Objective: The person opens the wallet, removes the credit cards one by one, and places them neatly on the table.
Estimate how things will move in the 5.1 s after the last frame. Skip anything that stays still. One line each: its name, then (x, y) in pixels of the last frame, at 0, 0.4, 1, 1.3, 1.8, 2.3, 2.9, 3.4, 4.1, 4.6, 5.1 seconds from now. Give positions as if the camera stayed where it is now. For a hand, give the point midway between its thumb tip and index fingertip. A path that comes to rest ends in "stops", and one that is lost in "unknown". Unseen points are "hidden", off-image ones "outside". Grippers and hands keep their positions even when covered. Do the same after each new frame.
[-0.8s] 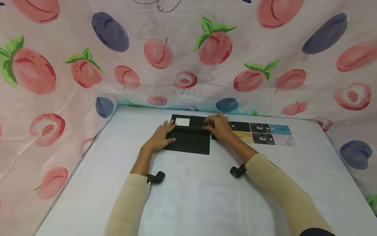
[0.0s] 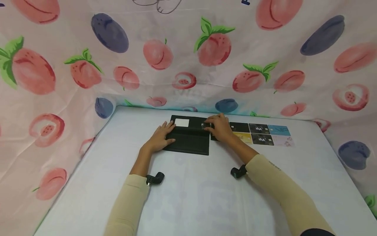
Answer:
black VIP card: (206, 125) (206, 124) (206, 125) (208, 124) (210, 125) (213, 125) (215, 129) (217, 132) (219, 136) (220, 140) (220, 143)
right hand: (205, 125) (206, 124) (210, 125) (212, 125) (215, 127) (219, 128) (221, 131) (223, 133) (225, 137) (228, 141) (228, 145)

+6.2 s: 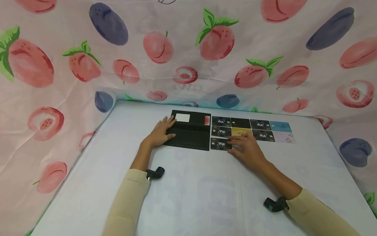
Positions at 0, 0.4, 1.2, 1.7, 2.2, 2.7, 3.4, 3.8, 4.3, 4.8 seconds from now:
right hand: (228, 147) (228, 147) (228, 147) (229, 147) (227, 142) (222, 137) (218, 127) (216, 125) (212, 123) (208, 122)

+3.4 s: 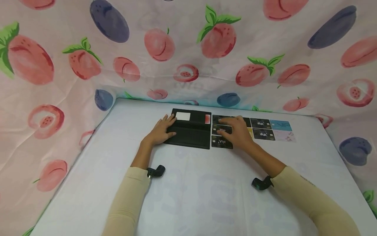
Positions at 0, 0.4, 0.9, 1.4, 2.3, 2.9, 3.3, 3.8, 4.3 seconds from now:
red and pink card: (207, 119) (207, 119) (207, 119) (207, 119) (208, 119) (209, 119) (212, 120) (214, 120) (216, 120)
right hand: (219, 126) (216, 123) (213, 122) (209, 121) (208, 120) (209, 121) (213, 120) (215, 121) (219, 122)

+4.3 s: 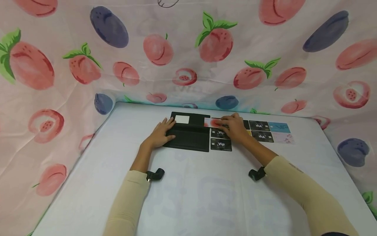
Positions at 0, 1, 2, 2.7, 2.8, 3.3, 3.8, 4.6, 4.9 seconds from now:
red and pink card: (214, 123) (219, 128) (225, 136) (231, 141) (232, 141) (236, 143) (240, 144) (242, 146) (242, 147)
right hand: (218, 124) (225, 130) (231, 137) (237, 142) (238, 142) (243, 144) (246, 146) (250, 149) (250, 150)

